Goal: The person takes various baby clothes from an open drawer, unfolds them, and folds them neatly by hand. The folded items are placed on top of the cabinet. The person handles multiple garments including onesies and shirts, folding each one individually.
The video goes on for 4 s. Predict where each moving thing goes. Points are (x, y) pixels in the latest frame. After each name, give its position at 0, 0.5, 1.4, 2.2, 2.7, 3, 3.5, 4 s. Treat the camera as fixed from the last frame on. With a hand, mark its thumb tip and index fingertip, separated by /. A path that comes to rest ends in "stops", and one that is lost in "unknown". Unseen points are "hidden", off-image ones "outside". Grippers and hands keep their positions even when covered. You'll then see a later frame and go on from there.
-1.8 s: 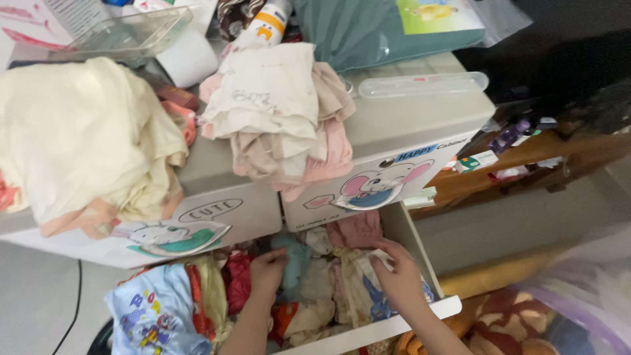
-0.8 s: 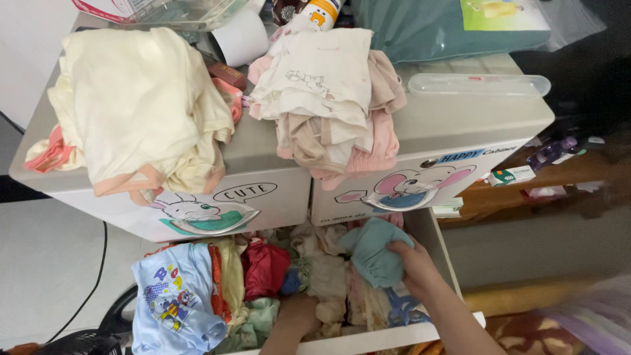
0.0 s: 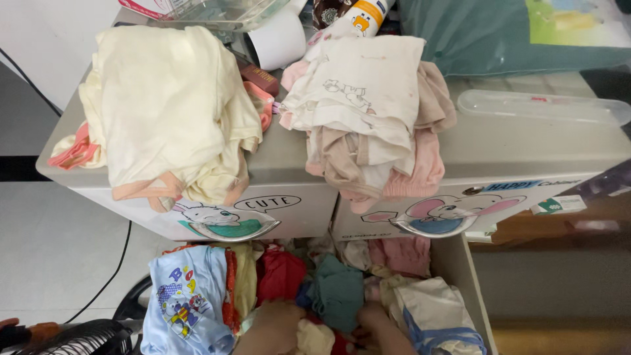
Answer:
light green baby garment: hidden hidden hidden (330, 266) (353, 277) (379, 296) (334, 318) (385, 348)
left hand: (298, 335)/(288, 336) (317, 301)/(310, 290) (312, 308)/(310, 286) (295, 293)/(298, 287) (321, 303)/(316, 281) (352, 286)/(350, 261) (322, 316)/(322, 308) (334, 334)/(318, 338)
right hand: (349, 305)/(352, 304) (339, 317)/(337, 303) (346, 333)/(348, 328) (325, 304)/(323, 297) (385, 258)/(383, 247) (397, 290)/(390, 271) (359, 329)/(361, 313) (408, 299)/(418, 292)

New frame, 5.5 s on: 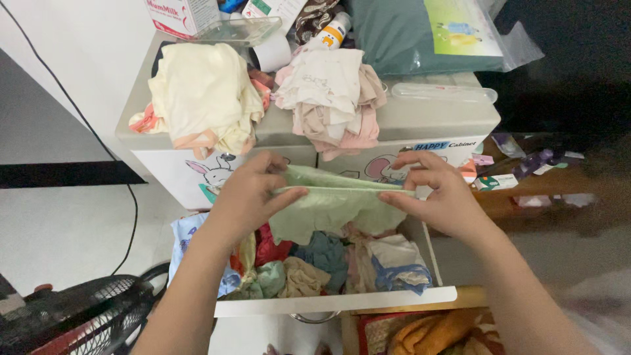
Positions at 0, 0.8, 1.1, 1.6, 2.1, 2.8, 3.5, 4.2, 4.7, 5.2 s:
light green baby garment: (333, 205) (343, 223) (354, 220) (418, 216) (362, 231) (330, 197) (420, 198) (514, 285) (475, 260) (447, 243)
left hand: (302, 192)/(287, 187) (355, 198)/(340, 167) (339, 221)/(359, 177) (325, 211)/(337, 205) (336, 209)/(367, 204) (313, 185)/(320, 167) (389, 205)/(399, 210) (391, 260)/(381, 245) (392, 250)/(381, 221) (396, 286)/(392, 255)
right hand: (388, 198)/(414, 200) (365, 184)/(354, 190) (351, 213)/(360, 164) (424, 178)/(428, 171) (342, 225)/(341, 213) (333, 185)/(324, 175) (442, 186)/(425, 181) (539, 281)/(515, 275) (502, 256)/(484, 249) (470, 234)/(457, 226)

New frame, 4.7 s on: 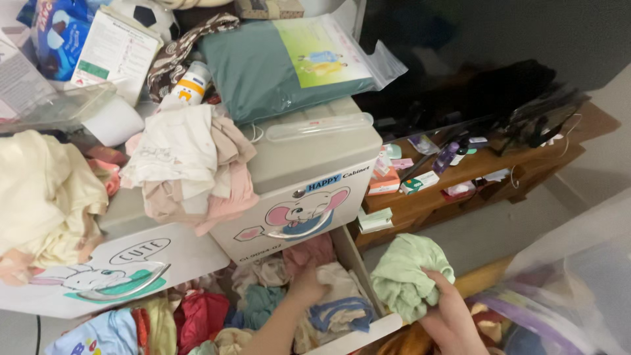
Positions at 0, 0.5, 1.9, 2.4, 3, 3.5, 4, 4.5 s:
light green baby garment: (411, 274) (378, 265) (335, 303) (332, 305) (339, 294) stops
clothes stack with blue cartoon shirt: (104, 336) (104, 336) (104, 336) outside outside outside outside outside
left hand: (331, 286)/(316, 255) (341, 326)/(334, 290) (291, 345)/(296, 344) outside (85, 354)/outside outside outside outside
right hand: (428, 271)/(412, 266) (392, 258)/(380, 250) (347, 309)/(353, 271) (324, 331)/(324, 310) (262, 312)/(278, 281) (121, 347)/(134, 341) outside outside

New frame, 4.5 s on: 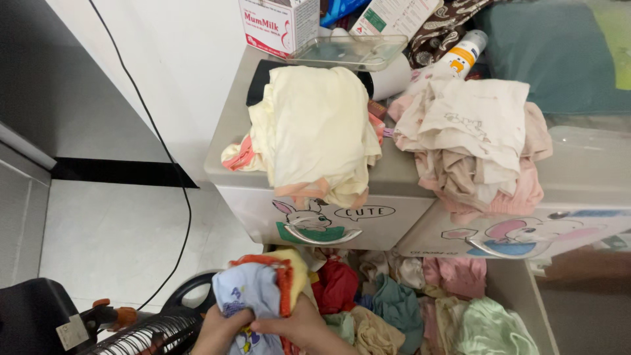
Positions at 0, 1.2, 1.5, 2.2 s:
clothes stack with blue cartoon shirt: (258, 299) (364, 304) (353, 311) outside
pale yellow folded garment: (308, 286) (266, 284) (236, 287) (363, 349)
left hand: (250, 311)/(249, 297) (256, 254)/(259, 253) (213, 254)/(225, 250) (334, 282)/(348, 279)
right hand: (260, 323)/(266, 284) (385, 325)/(382, 295) (369, 302)/(357, 304) (385, 298)/(385, 285)

